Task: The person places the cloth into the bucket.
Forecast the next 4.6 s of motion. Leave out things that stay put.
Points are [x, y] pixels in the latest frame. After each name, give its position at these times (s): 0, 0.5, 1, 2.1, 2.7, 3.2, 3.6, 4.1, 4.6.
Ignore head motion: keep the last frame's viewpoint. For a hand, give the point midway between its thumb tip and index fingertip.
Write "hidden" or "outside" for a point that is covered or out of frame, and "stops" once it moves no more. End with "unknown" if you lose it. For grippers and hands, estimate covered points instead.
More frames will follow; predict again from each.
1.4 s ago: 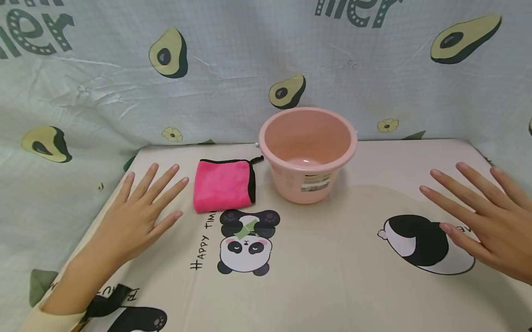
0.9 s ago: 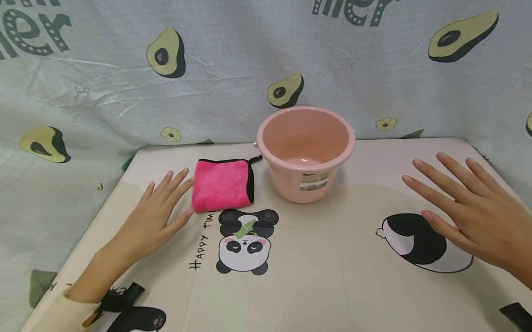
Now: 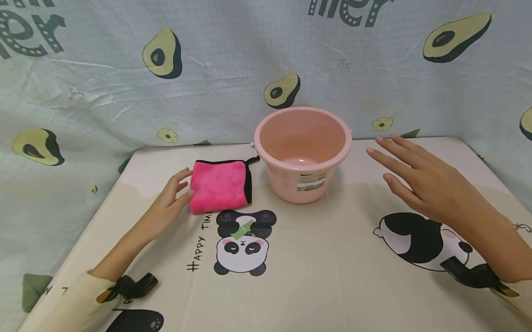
pink cloth with black trim: [220, 186] [220, 186] [220, 186] [222, 184] [222, 186] [222, 186] [222, 184] [219, 175] [216, 161]
left hand: [190, 180] [191, 177] [188, 173] [197, 173] [204, 179] [203, 183] [201, 180] [200, 167] [198, 151]
right hand: [371, 165] [359, 147] [345, 136] [333, 132] stops

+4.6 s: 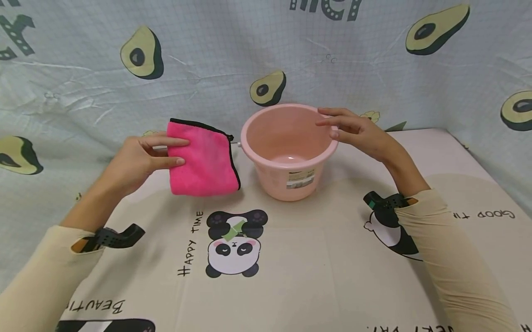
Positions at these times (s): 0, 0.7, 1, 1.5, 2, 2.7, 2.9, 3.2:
pink cloth with black trim: [202, 161] [193, 151] [189, 141] [188, 130] [185, 119] [203, 102] [209, 97] [216, 88]
left hand: [184, 152] [176, 140] [172, 131] [170, 119] [164, 104] [180, 91] [185, 88] [194, 81]

